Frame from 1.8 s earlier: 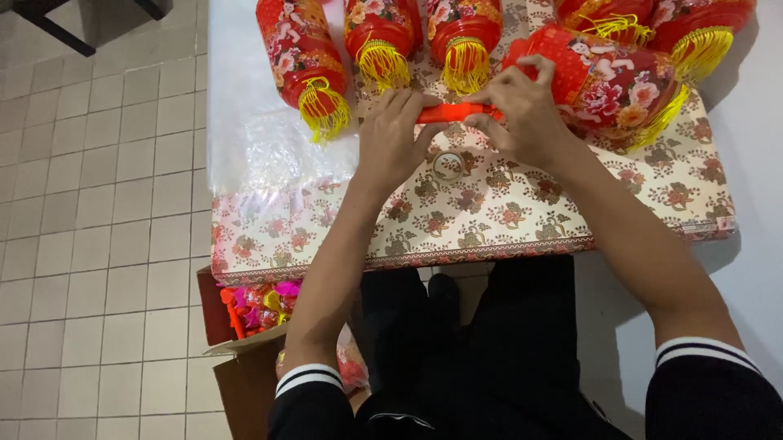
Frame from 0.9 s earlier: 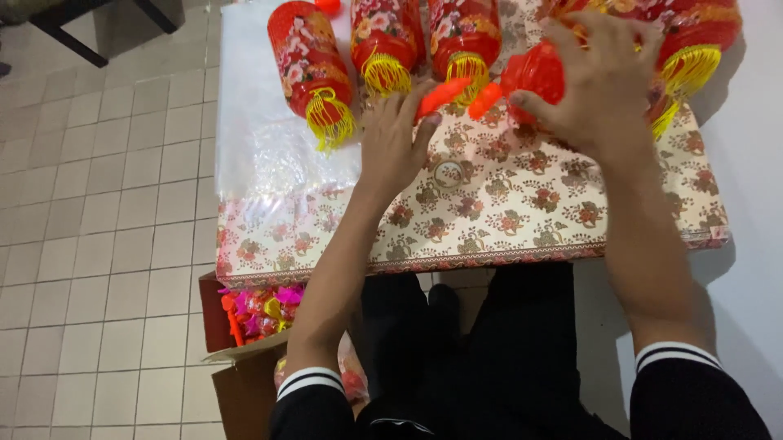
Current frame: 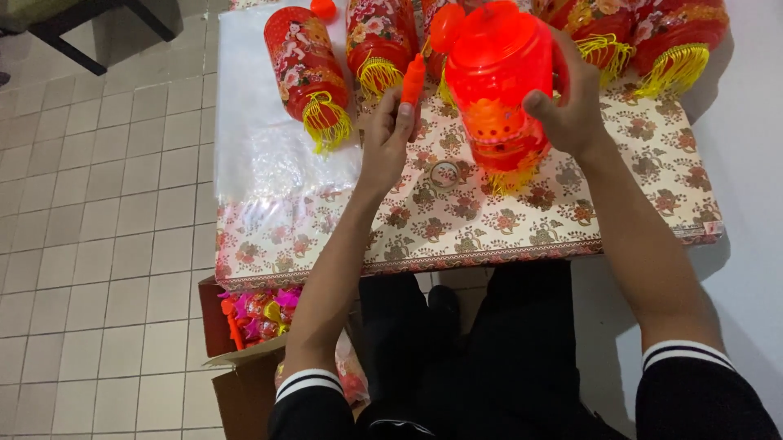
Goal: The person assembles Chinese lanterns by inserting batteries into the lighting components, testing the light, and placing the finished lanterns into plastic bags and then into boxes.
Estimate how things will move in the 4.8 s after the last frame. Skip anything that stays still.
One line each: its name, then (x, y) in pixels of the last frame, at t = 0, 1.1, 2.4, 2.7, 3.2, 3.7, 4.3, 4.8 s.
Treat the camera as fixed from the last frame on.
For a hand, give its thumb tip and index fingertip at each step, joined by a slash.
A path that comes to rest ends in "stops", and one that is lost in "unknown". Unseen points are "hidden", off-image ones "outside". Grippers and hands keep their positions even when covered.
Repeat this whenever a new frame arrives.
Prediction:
red lantern with yellow tassel: (502, 92) (554, 92) (565, 89) stops
orange plastic lantern handle: (412, 88) (438, 141) (443, 133) stops
left hand: (408, 103)/(422, 93) (448, 149)/(444, 136) (442, 139)/(436, 126) (451, 144)/(443, 118) (452, 143)/(443, 118) (465, 163)/(439, 128) (456, 146)/(444, 133) (451, 143)/(440, 133)
right hand: (533, 99)/(523, 32) (496, 129)/(511, 48) (450, 143)/(453, 119) (455, 135)/(459, 119) (454, 141)/(466, 130) (457, 138)/(466, 129) (463, 140)/(467, 140) (460, 138)/(461, 123)

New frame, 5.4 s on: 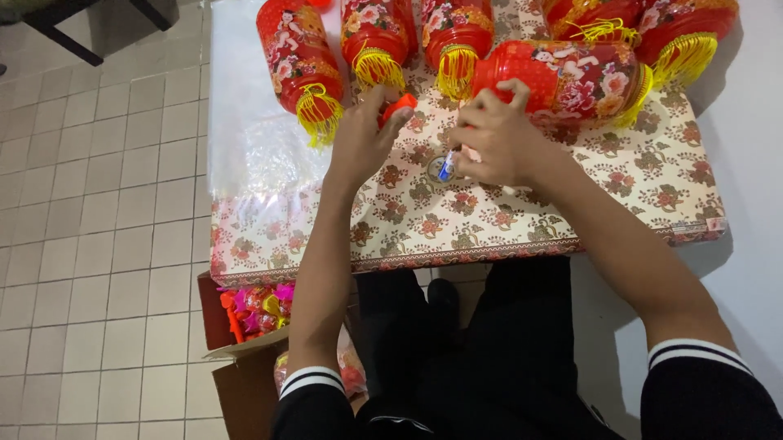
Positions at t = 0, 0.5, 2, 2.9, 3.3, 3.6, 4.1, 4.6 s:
red lantern with yellow tassel: (565, 81) (565, 81) (558, 85) (551, 92) stops
orange plastic lantern handle: (396, 110) (409, 121) (405, 117) (434, 126) (436, 128) (444, 124) (439, 123) (437, 121)
blue and white battery: (447, 167) (444, 170) (429, 170) stops
left hand: (410, 109)/(399, 104) (425, 124)/(417, 118) (422, 119)/(408, 109) (436, 135)/(432, 119) (438, 138)/(440, 121) (444, 135)/(447, 112) (437, 129)/(426, 94) (449, 137)/(429, 93)
right hand: (455, 155)/(454, 148) (454, 150)/(467, 146) (467, 173)/(451, 157) (460, 134)/(456, 111) (460, 138)/(452, 132) (461, 128)/(458, 120) (461, 126)/(461, 109) (463, 121)/(462, 104)

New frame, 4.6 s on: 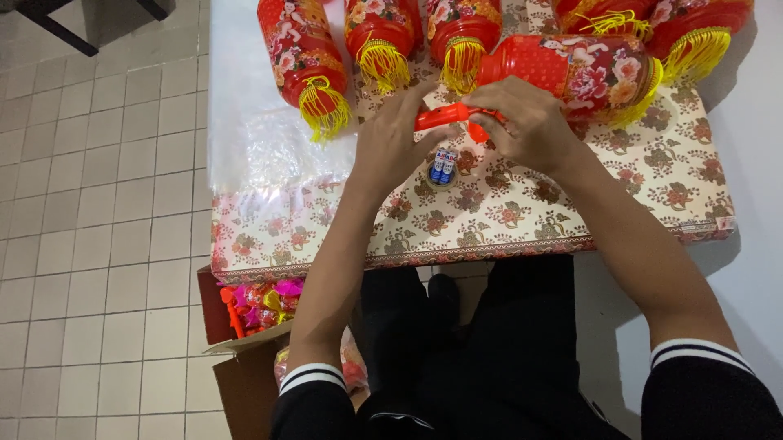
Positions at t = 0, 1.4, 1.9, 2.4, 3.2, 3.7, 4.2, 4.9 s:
red lantern with yellow tassel: (573, 76) (567, 75) (510, 78) (486, 91) (478, 90) (477, 87) (470, 94) (478, 95)
orange plastic lantern handle: (443, 116) (440, 98) (398, 92) (405, 110) (396, 111) (383, 100) (376, 104) (369, 112)
left hand: (456, 133)/(436, 86) (438, 113)/(433, 99) (437, 113)/(420, 77) (466, 149)/(433, 107) (454, 131)/(428, 111) (437, 123)/(412, 105) (424, 118)/(404, 114) (421, 106)/(394, 116)
right hand: (470, 116)/(469, 98) (495, 89)/(502, 30) (498, 102)/(524, 34) (486, 139)/(516, 42) (510, 111)/(516, 45) (489, 138)/(515, 41) (506, 117)/(513, 50) (511, 143)/(515, 99)

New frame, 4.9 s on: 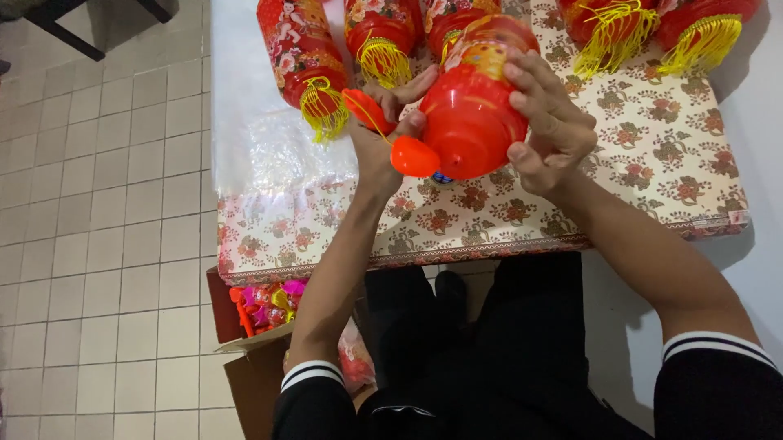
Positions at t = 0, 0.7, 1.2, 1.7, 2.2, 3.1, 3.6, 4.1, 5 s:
red lantern with yellow tassel: (477, 100) (496, 94) (458, 66) (442, 60) (439, 59) (456, 58) (458, 59) (464, 61) (472, 62)
orange plastic lantern handle: (369, 114) (418, 123) (368, 86) (377, 90) (381, 88) (399, 103) (402, 106) stops
left hand: (423, 107)/(395, 118) (484, 154)/(448, 66) (423, 116)/(391, 71) (430, 103)/(378, 63) (441, 116)/(360, 74) (464, 129)/(393, 76) (466, 133)/(411, 82) (455, 125)/(414, 81) (460, 129)/(421, 69)
right hand: (515, 143)/(518, 98) (572, 92)/(538, 47) (490, 107)/(514, 39) (474, 131)/(496, 35) (507, 93)/(497, 38) (499, 106)/(520, 28) (532, 79)/(526, 36) (501, 106)/(527, 30) (492, 111)/(531, 37)

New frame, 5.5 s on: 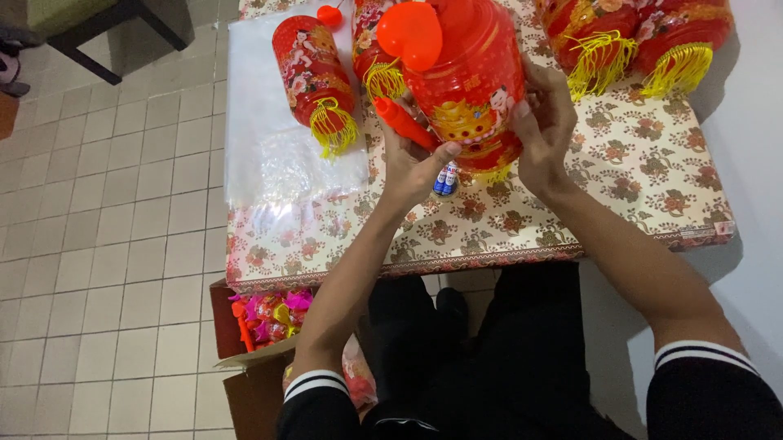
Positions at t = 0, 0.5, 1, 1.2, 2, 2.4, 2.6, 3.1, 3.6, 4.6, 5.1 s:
red lantern with yellow tassel: (467, 83) (468, 89) (474, 96) (471, 91) (482, 100) (469, 102) (418, 87) (411, 90) (408, 93) (473, 58) (457, 63)
orange plastic lantern handle: (404, 123) (398, 123) (407, 133) (404, 131) (400, 129) (384, 121) (336, 105) (343, 93) (362, 97) (398, 105) (394, 105)
left hand: (454, 140)/(417, 87) (447, 143)/(420, 105) (460, 152)/(437, 101) (457, 154)/(439, 95) (456, 161)/(431, 106) (432, 140)/(412, 105) (357, 114)/(363, 89) (374, 123)/(377, 85) (350, 104)/(394, 75) (389, 103)/(412, 83) (385, 103)/(405, 84)
right hand: (523, 103)/(520, 60) (501, 123)/(518, 86) (494, 129)/(521, 81) (511, 120)/(519, 75) (512, 130)/(531, 62) (550, 108)/(536, 63) (486, 137)/(486, 78) (503, 117)/(487, 90) (508, 107)/(478, 87) (548, 99)/(521, 50) (520, 108)/(478, 76)

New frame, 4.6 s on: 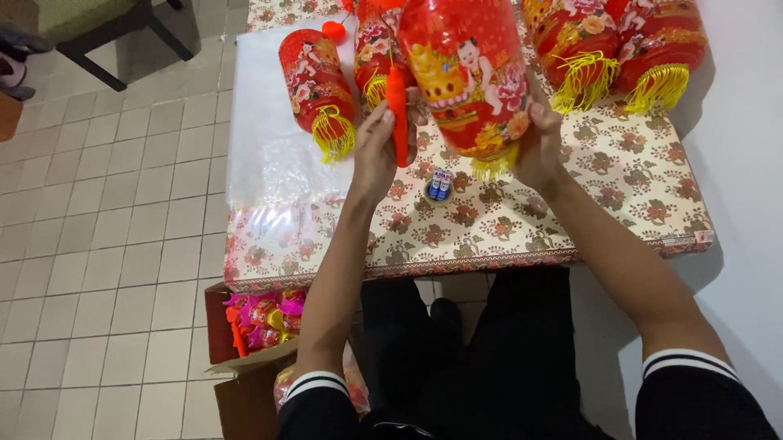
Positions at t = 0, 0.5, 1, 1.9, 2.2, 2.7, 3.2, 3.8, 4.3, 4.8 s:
red lantern with yellow tassel: (467, 71) (453, 75) (467, 77) (478, 219) (478, 223) (478, 239) (397, 165) (439, 117) (261, 179) (300, 142)
orange plastic lantern handle: (398, 112) (394, 112) (426, 119) (424, 123) (431, 121) (448, 91) (421, 119) (469, 77) hidden hidden
clear plastic bag: (297, 125) (297, 125) (297, 125) (297, 125) (297, 125) (297, 125) (297, 125) (279, 142) (269, 140) (266, 163)
left hand: (389, 110)/(411, 92) (386, 111)/(405, 93) (425, 117)/(430, 101) (408, 123)/(388, 94) (425, 117)/(398, 94) (490, 235)/(404, 161) (399, 181)/(301, 153) (299, 163)/(280, 132) (310, 185)/(307, 181) (331, 209)/(332, 199)
right hand: (537, 110)/(512, 65) (511, 117)/(472, 88) (530, 102)/(472, 77) (463, 128)/(433, 110) (460, 136)/(447, 130) (480, 112)/(468, 101) (463, 140)/(441, 122) (488, 122)/(480, 89) (291, 150)/(292, 144) (330, 120)/(324, 135)

